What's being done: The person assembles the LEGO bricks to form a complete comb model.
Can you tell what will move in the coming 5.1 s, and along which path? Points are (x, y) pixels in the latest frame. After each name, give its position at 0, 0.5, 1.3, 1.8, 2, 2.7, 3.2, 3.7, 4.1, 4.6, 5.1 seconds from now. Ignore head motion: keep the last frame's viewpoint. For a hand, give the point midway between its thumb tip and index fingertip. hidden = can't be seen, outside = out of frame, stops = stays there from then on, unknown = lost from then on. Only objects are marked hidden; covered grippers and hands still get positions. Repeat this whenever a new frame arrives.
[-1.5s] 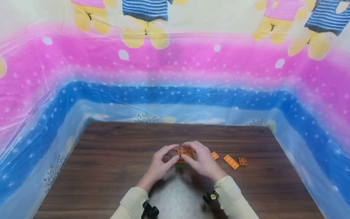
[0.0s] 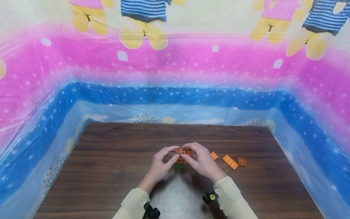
right hand: (178, 150) (179, 150) (179, 150) (179, 149) (183, 149) (202, 149) (204, 152) (204, 156) (202, 158) stops

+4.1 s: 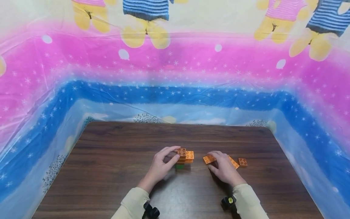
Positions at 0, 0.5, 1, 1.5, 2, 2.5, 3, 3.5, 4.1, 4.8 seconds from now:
orange rectangular brick: (211, 159) (211, 161) (209, 162) (209, 161) (209, 160) (209, 155) (206, 149) (200, 148) (193, 149) (189, 151)
right hand: (203, 158) (204, 159) (203, 159) (203, 159) (202, 157) (204, 152) (200, 147) (194, 146) (188, 147) (183, 149)

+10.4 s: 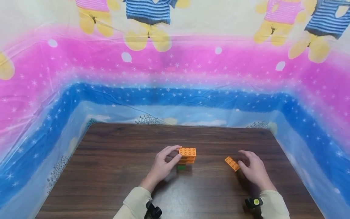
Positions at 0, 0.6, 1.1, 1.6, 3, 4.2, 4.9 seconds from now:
brown square brick: (244, 163) (244, 163) (242, 163) (243, 161) (223, 155) (204, 147) (191, 146)
right hand: (232, 154) (236, 160) (234, 161) (234, 159) (217, 153) (198, 147) (186, 146)

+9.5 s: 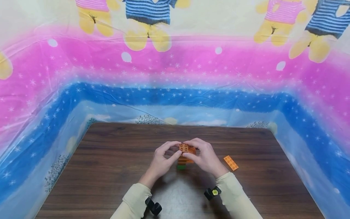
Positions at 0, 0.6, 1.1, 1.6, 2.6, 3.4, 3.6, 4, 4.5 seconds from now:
right hand: (179, 147) (179, 147) (179, 147) (180, 147) (181, 146) (213, 149) (219, 152) (224, 155) (225, 160)

